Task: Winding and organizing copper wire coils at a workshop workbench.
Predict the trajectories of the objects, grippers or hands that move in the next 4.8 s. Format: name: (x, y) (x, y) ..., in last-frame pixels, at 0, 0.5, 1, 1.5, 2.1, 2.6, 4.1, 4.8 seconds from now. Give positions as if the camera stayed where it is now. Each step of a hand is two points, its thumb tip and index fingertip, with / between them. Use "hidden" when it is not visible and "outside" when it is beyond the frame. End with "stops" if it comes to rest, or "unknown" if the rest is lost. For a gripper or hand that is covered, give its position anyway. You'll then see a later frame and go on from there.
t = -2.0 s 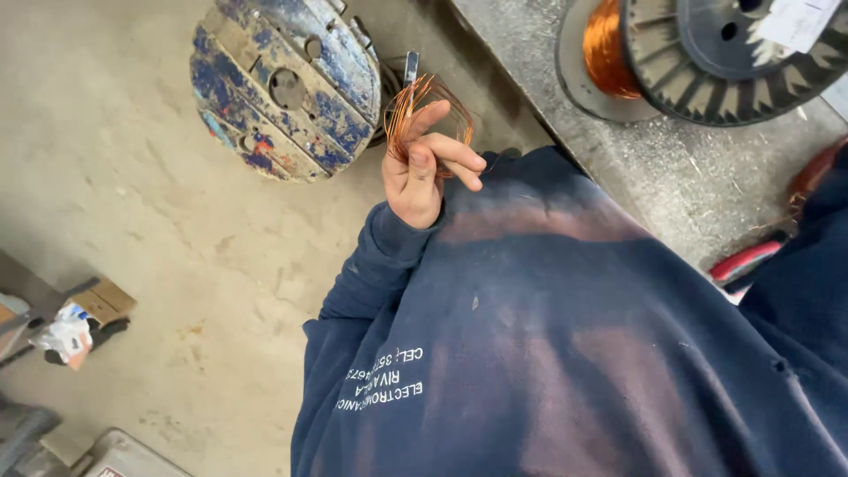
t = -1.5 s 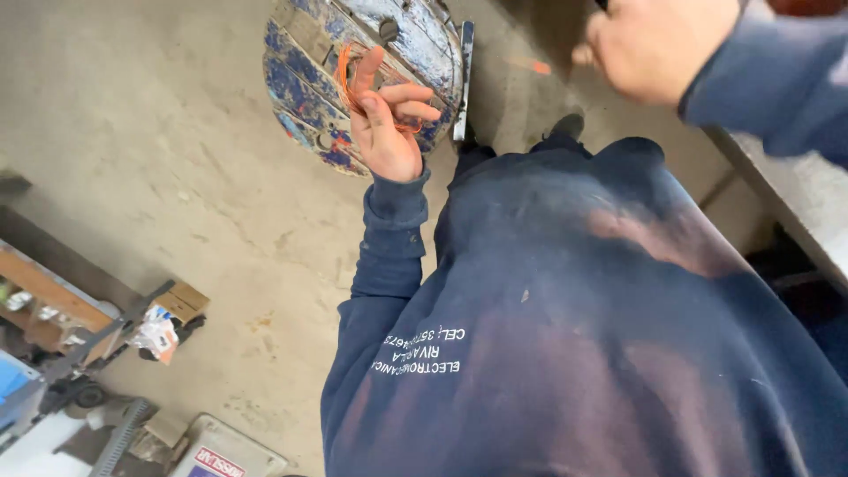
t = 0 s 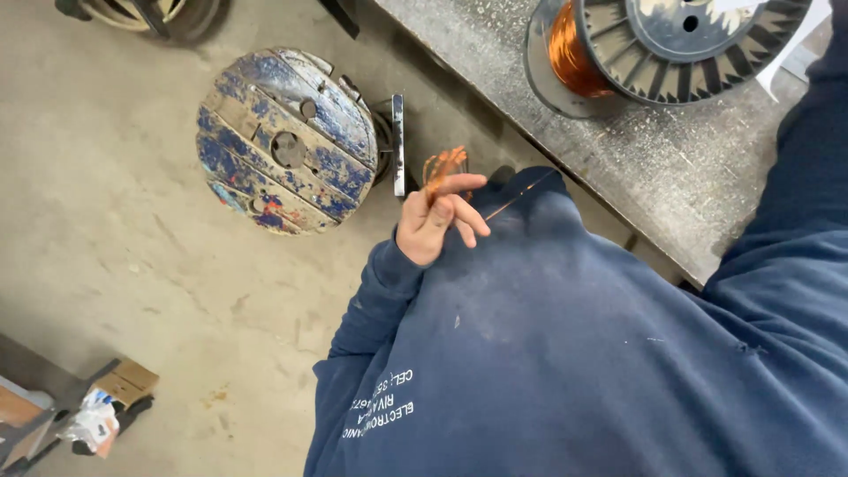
loose coil of thin copper wire: (447, 175) (306, 77) (242, 79) (235, 30) outside outside outside outside
left hand: (433, 198)/(465, 171) (310, 108)/(348, 70) (234, 85)/(255, 56) (210, 37)/(252, 46) outside outside outside outside

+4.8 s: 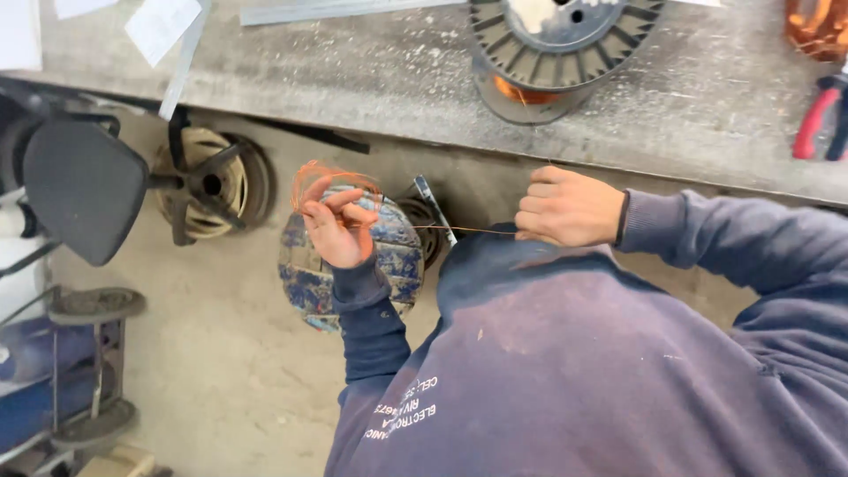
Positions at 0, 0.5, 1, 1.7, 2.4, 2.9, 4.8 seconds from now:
loose coil of thin copper wire: (334, 189) (333, 156) (320, 236) (353, 167) (357, 180) (292, 251) (328, 164)
left hand: (306, 208)/(322, 180) (309, 176)/(339, 172) (305, 251)/(328, 232) (328, 175)/(352, 171) (335, 200)/(363, 184) (277, 263)/(293, 245) (307, 175)/(326, 163)
right hand: (524, 245)/(540, 228) (706, 14)/(660, 35) (415, 30)/(436, 32) (540, 215)/(536, 197) unknown

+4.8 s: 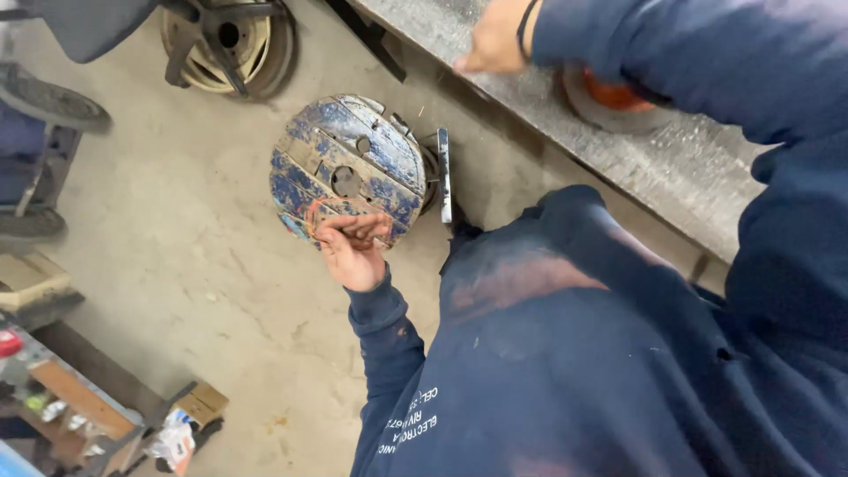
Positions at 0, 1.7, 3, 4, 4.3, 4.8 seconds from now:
loose coil of thin copper wire: (347, 223) (372, 202) (356, 220) (399, 122) (435, 156) (408, 193)
left hand: (323, 233)/(346, 219) (349, 213)/(382, 208) (343, 230)/(371, 207) (368, 123)/(403, 125) (414, 170)/(441, 168) (406, 200)/(418, 181)
right hand: (458, 92)/(499, 78) (469, 78)/(496, 64) (448, 23)/(465, 34) (667, 199)/(663, 177) (761, 180)/(745, 159) (623, 242)/(621, 221)

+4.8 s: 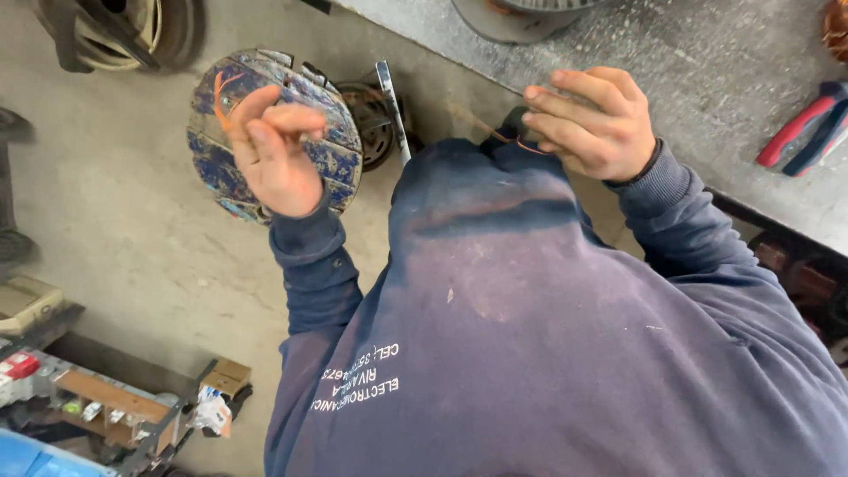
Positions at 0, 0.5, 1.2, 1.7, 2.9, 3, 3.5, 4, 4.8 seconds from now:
loose coil of thin copper wire: (254, 111) (452, 92) (440, 115) (445, 115) (456, 91) (459, 88) (460, 90) (457, 111) (456, 121)
left hand: (249, 122)/(268, 94) (487, 134)/(474, 53) (464, 165)/(464, 85) (471, 163)/(474, 93) (472, 132)/(486, 83) (479, 126)/(487, 83) (469, 132)/(501, 118) (473, 135)/(491, 123) (443, 147)/(462, 111)
right hand: (535, 139)/(529, 113) (520, 143)/(515, 115) (490, 143)/(490, 121) (487, 139)/(498, 134) (478, 143)/(485, 133) (482, 142)/(485, 131) (488, 146)/(482, 124) (487, 149)/(488, 142) (479, 156)/(487, 146)

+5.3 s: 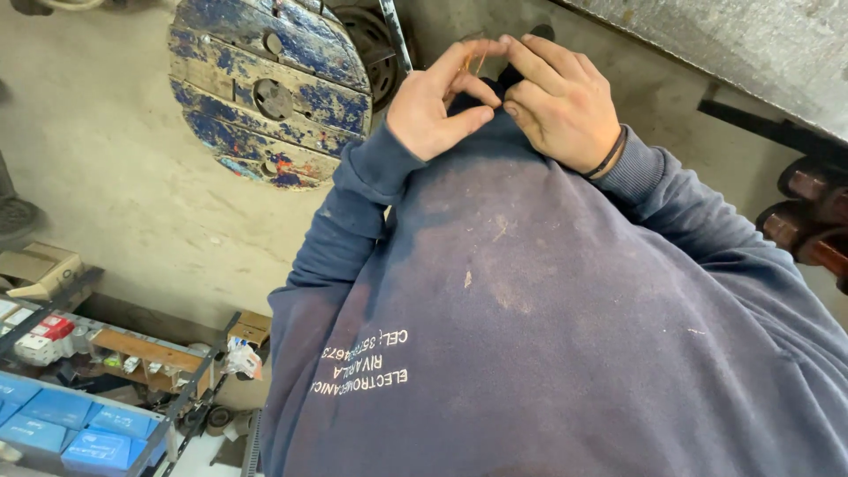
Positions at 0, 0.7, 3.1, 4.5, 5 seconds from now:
loose coil of thin copper wire: (469, 69) (451, 128) (402, 119) (389, 142) (218, 10)
left hand: (488, 117)/(492, 44) (480, 170)/(478, 111) (426, 162)/(431, 97) (397, 148)/(390, 142) (188, 85)/(186, 27)
right hand: (507, 106)/(520, 99) (514, 140)/(501, 121) (624, 40)/(626, 46) (812, 117)/(735, 90) unknown

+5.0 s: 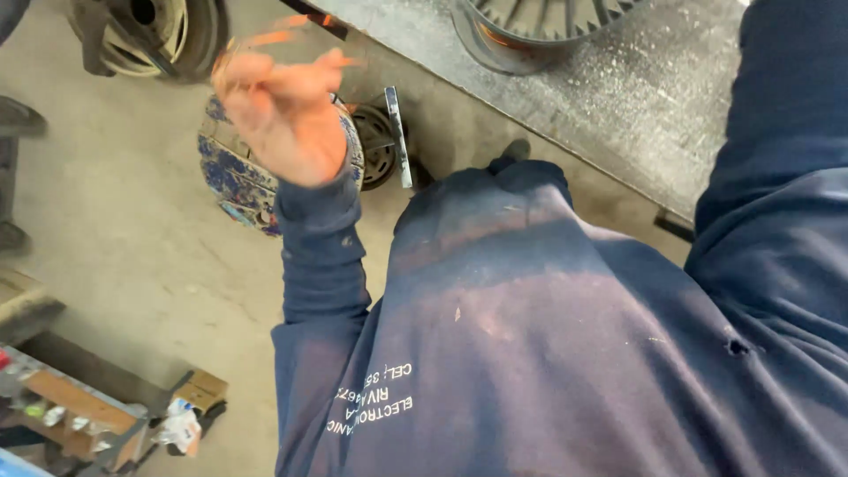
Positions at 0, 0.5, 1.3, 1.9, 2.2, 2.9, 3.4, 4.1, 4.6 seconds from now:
loose coil of thin copper wire: (281, 53) (268, 47) (316, 29) (308, 60) (307, 75) (316, 121) (321, 106) (315, 96) (446, 61)
left hand: (244, 100)/(254, 61) (241, 50)/(224, 21) outside (223, 26)/(233, 16) (220, 27)/(241, 24) (113, 77)/(135, 77) (193, 81)/(225, 81) (303, 90)/(275, 79) (443, 59)/(426, 29)

